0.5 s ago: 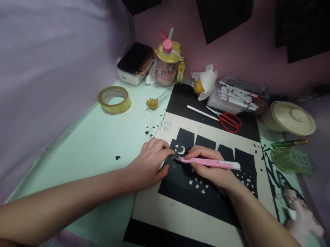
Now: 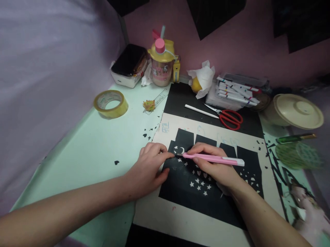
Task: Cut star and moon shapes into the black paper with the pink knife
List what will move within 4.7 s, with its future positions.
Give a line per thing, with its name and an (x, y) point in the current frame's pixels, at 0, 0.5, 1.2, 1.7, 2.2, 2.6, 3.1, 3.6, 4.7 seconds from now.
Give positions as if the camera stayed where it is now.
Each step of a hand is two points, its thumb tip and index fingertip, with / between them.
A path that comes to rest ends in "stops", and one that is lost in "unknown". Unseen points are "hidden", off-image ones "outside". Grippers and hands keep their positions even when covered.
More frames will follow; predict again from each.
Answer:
pink craft knife: (212, 158) (211, 160) (211, 158) (209, 166) (207, 166) (206, 165) (205, 162) (205, 156) (204, 157)
black paper with cut-out shapes: (209, 180) (209, 179) (208, 179) (208, 182) (206, 180) (205, 180) (204, 179) (202, 176) (201, 177)
left hand: (165, 167)/(174, 157) (166, 167)/(174, 158) (169, 166)/(175, 161) (170, 167)/(174, 163) (171, 165)/(171, 165) (172, 165)/(172, 163) stops
right hand: (193, 157)/(188, 156) (191, 159)/(186, 157) (191, 155)/(186, 154) (189, 162)/(182, 162) (187, 162)/(180, 162) (187, 162)/(180, 163) (186, 160)/(180, 161) stops

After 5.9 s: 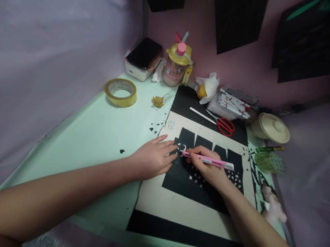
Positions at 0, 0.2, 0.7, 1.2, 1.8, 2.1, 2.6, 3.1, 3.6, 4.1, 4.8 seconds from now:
pink craft knife: (207, 160) (207, 168) (203, 178) (200, 190) (203, 188) (201, 189) (194, 194) (194, 196) (199, 194) (199, 192) (201, 190)
black paper with cut-out shapes: (202, 170) (207, 167) (209, 166) stops
right hand: (191, 155)/(187, 156) (192, 158)/(187, 157) (190, 163)/(185, 159) (186, 169)/(183, 166) (189, 168)/(185, 165) (188, 169)/(185, 166) (185, 169)/(182, 169) (185, 170)/(182, 171) (186, 170)/(183, 169) stops

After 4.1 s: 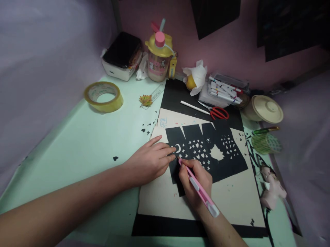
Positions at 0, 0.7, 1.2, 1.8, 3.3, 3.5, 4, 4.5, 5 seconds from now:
pink craft knife: (198, 187) (201, 185) (203, 179) (206, 154) (206, 160) (206, 159) (206, 165) (197, 184) (198, 183)
right hand: (183, 166)/(181, 165) (185, 165)/(182, 165) (185, 164)/(182, 163) (186, 155)/(183, 154) (187, 164)/(181, 160) (187, 162)/(181, 159) (185, 159)/(182, 158) (181, 164)/(179, 165) (182, 163)/(181, 164)

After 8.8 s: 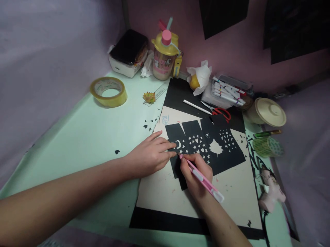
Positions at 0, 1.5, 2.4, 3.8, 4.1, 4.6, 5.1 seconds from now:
pink craft knife: (201, 178) (206, 171) (204, 168) (203, 176) stops

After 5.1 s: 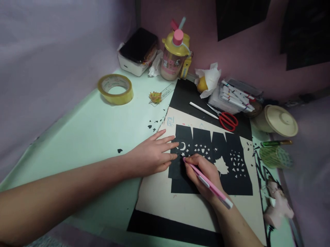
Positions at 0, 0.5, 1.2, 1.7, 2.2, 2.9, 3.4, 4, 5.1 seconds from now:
pink craft knife: (206, 181) (207, 181) (214, 179) (210, 177) (209, 175) (210, 173) (210, 174) (208, 175) (208, 177)

